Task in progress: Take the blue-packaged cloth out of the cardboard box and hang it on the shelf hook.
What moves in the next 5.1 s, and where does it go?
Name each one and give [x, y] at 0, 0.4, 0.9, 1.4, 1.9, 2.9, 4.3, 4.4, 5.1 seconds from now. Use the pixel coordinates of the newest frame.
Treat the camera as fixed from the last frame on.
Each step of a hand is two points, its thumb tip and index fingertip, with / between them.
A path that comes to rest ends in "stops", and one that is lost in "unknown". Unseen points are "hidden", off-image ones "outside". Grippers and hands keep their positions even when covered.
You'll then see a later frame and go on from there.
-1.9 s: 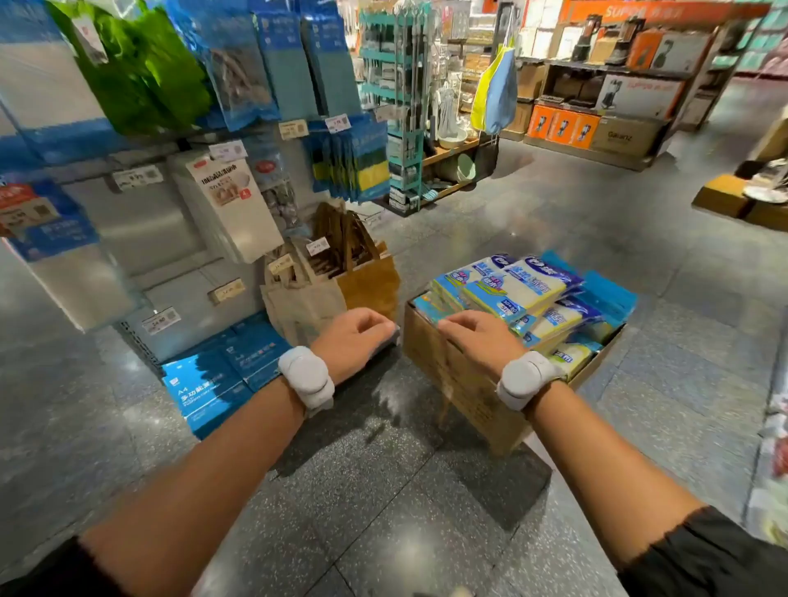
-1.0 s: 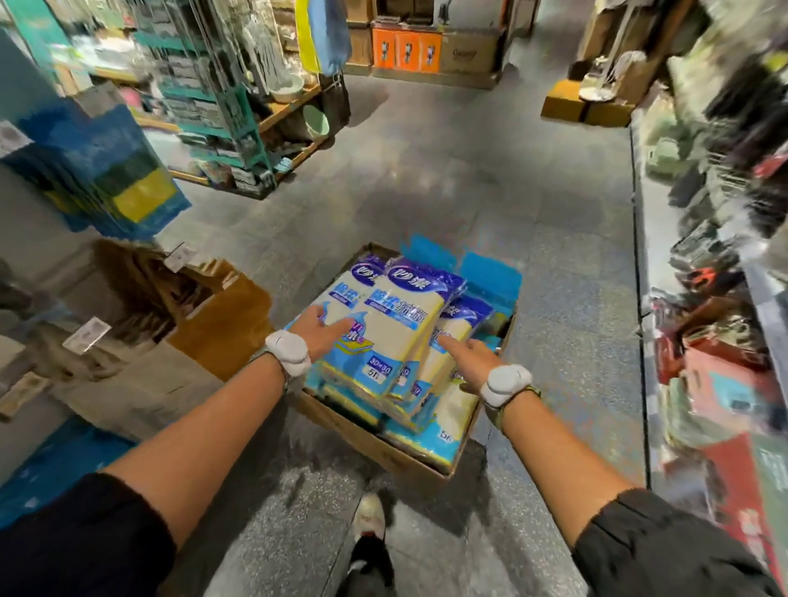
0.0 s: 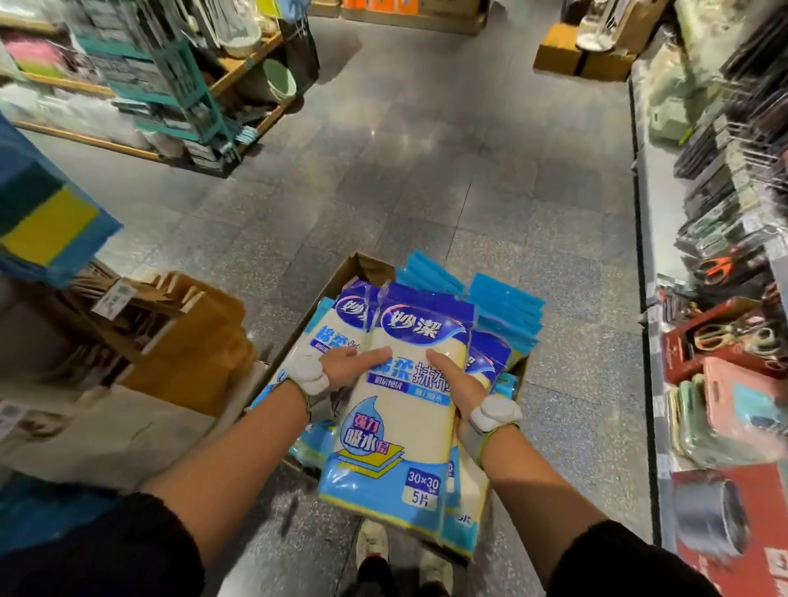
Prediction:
dark blue cloth pack: [396, 412] [374, 404] [215, 502] outside outside outside outside outside outside
dark blue cloth pack: [347, 414] [301, 349] outside hidden hidden hidden hidden hidden hidden
left hand: [386, 348]/[366, 368] [315, 332]/[355, 355] [83, 466]/[141, 447] outside outside outside outside outside outside
right hand: [419, 355]/[421, 364] [385, 342]/[391, 343] [195, 431]/[212, 414] outside outside outside outside outside outside

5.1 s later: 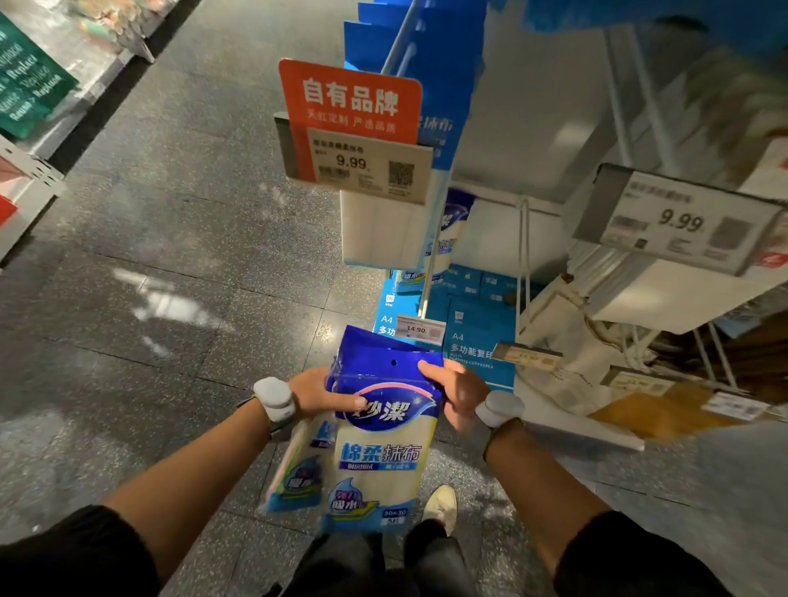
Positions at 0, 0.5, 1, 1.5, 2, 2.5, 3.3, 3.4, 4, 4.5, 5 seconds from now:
dark blue cloth pack: [379, 443] [432, 368] [408, 339] [412, 287] [438, 238] [438, 238] [438, 238] [438, 238] hidden hidden hidden
dark blue cloth pack: [302, 462] [327, 412] [360, 395] [353, 395] [388, 417] [407, 386] [422, 309] [432, 284] stops
left hand: [368, 403]/[370, 386] [325, 416]/[325, 405] [358, 393]/[362, 383] [363, 387]/[362, 376] [391, 394]/[389, 382] [376, 343]/[380, 350] [382, 299]/[378, 302] [388, 295]/[390, 302] [577, 357]/[576, 383] outside outside
right hand: [414, 368]/[410, 369] [456, 351]/[451, 366] [446, 322]/[438, 331] [452, 299]/[451, 302] [435, 354]/[430, 353] [445, 344]/[442, 349] [458, 312]/[458, 316] [458, 307]/[455, 310] [621, 373]/[594, 382] outside outside

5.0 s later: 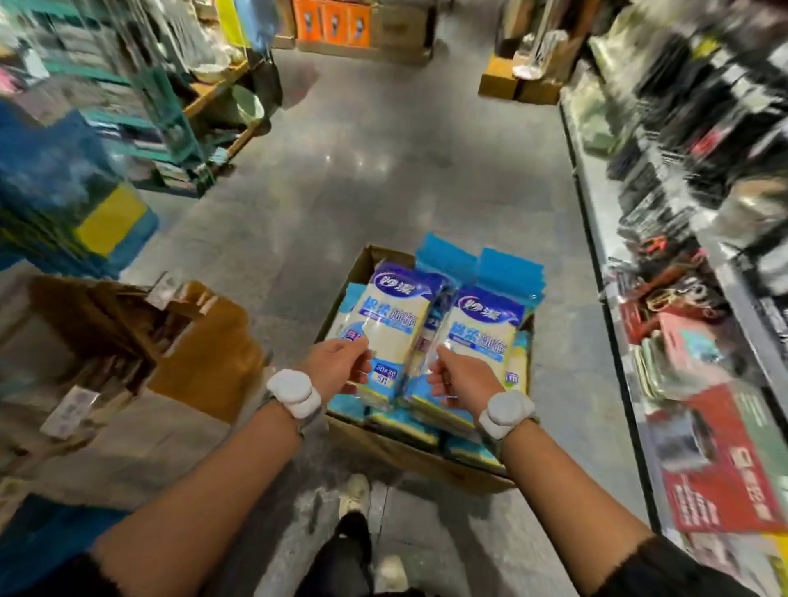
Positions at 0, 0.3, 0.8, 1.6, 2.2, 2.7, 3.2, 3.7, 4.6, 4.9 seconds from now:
dark blue cloth pack: [385, 332] [385, 332] [382, 331] [354, 320] [348, 356] [232, 437] outside outside outside outside
dark blue cloth pack: hidden hidden hidden hidden hidden [125, 423] outside outside outside outside
left hand: [364, 342]/[370, 359] [368, 300]/[357, 303] [380, 295]/[375, 306] [330, 276]/[343, 295] [279, 297]/[283, 322] [140, 421]/[180, 431] outside outside outside outside
right hand: [437, 348]/[431, 375] [432, 326]/[431, 337] [401, 307]/[404, 328] [365, 290]/[365, 306] [359, 324]/[354, 331] [216, 384]/[234, 390] outside outside outside outside

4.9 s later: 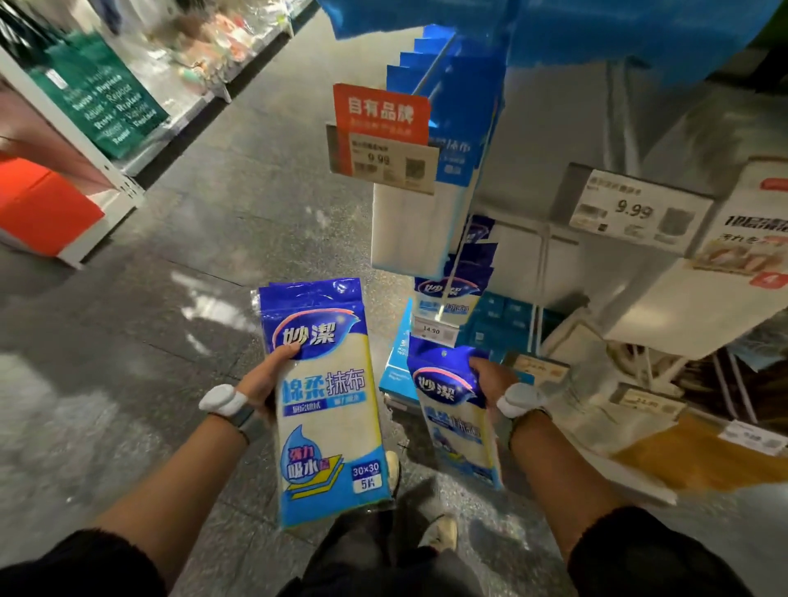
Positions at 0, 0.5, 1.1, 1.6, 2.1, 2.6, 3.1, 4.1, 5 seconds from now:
dark blue cloth pack: [456, 412] [447, 358] [437, 301] [441, 298] [441, 298] [441, 298] [441, 298] hidden hidden
dark blue cloth pack: [325, 404] [326, 367] [330, 388] [356, 444] [393, 453] [459, 424] [429, 372] [441, 303] [441, 303]
dark blue cloth pack: hidden hidden hidden hidden [316, 453] [313, 397] [328, 374] [334, 401] [456, 426]
left hand: [310, 350]/[311, 368] [309, 314]/[321, 330] [323, 336]/[329, 356] [341, 400]/[358, 402] [338, 395]/[345, 409] [303, 339]/[308, 367] [320, 321]/[325, 348] [318, 343]/[336, 369] [309, 348]/[333, 372]

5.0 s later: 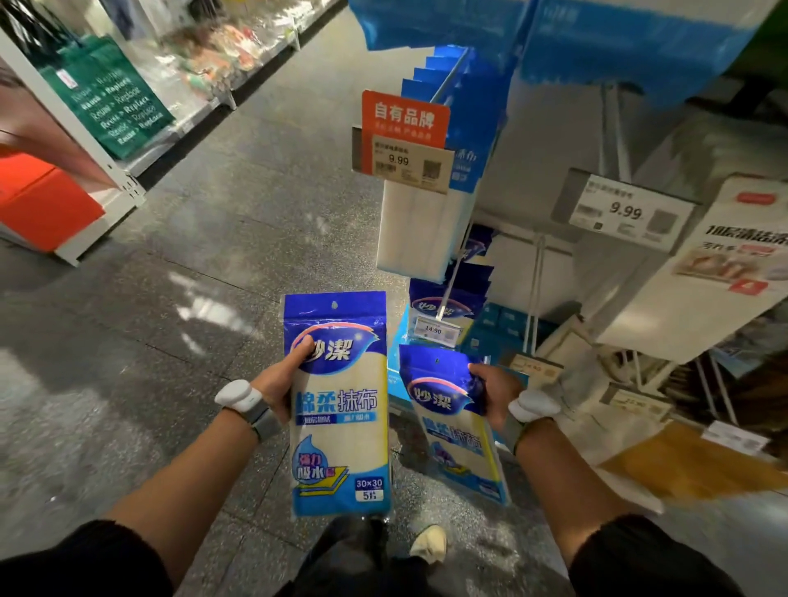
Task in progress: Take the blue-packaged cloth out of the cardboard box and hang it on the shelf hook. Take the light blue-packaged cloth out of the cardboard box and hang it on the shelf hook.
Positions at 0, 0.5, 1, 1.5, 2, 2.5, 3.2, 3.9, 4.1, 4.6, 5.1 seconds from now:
dark blue cloth pack: [456, 421] [432, 397] [427, 360] [435, 360] [435, 305] [435, 305] hidden hidden hidden hidden hidden
dark blue cloth pack: [339, 404] [343, 389] [344, 383] [345, 390] [347, 419] [407, 408] [429, 356] [442, 323] stops
left hand: [317, 341]/[338, 366] [327, 326]/[343, 347] [333, 317]/[344, 340] [341, 329]/[348, 349] [349, 363]/[345, 386] [398, 343]/[403, 356] [410, 305]/[409, 315] [441, 296]/[444, 302] [431, 304]/[434, 311] [479, 437]/[485, 457] outside
right hand: [463, 371]/[458, 385] [451, 352]/[450, 357] [465, 338]/[454, 338] [465, 324]/[458, 330] [451, 356]/[446, 354] [457, 361]/[457, 363] [474, 323]/[468, 328] [484, 307]/[478, 306] [501, 314]/[494, 315] [614, 446]/[595, 445] outside

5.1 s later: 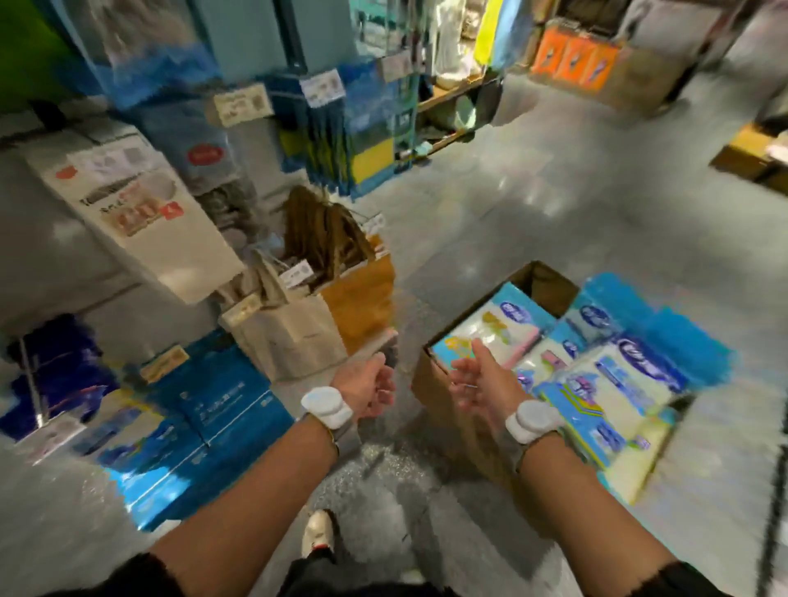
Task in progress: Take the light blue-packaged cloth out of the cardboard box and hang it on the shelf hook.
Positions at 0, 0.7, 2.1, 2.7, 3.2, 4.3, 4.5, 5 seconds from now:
dark blue cloth pack: [609, 400] [609, 400] [579, 348] [473, 356] [318, 441] [193, 430] [177, 433] [102, 454]
bunch of dark blue cloth packs: hidden hidden hidden [427, 295] [237, 392] [29, 569] [30, 559] outside
left hand: [380, 360]/[390, 378] [560, 349]/[554, 361] [577, 313]/[571, 337] [443, 314]/[455, 332] [266, 394]/[273, 398] outside/[9, 567] outside/[10, 570] outside
right hand: [472, 340]/[453, 367] [648, 406]/[636, 413] [609, 328]/[594, 334] [495, 283]/[488, 293] [326, 321]/[325, 334] [165, 393]/[171, 408] [144, 395]/[160, 410] [91, 407]/[96, 418]

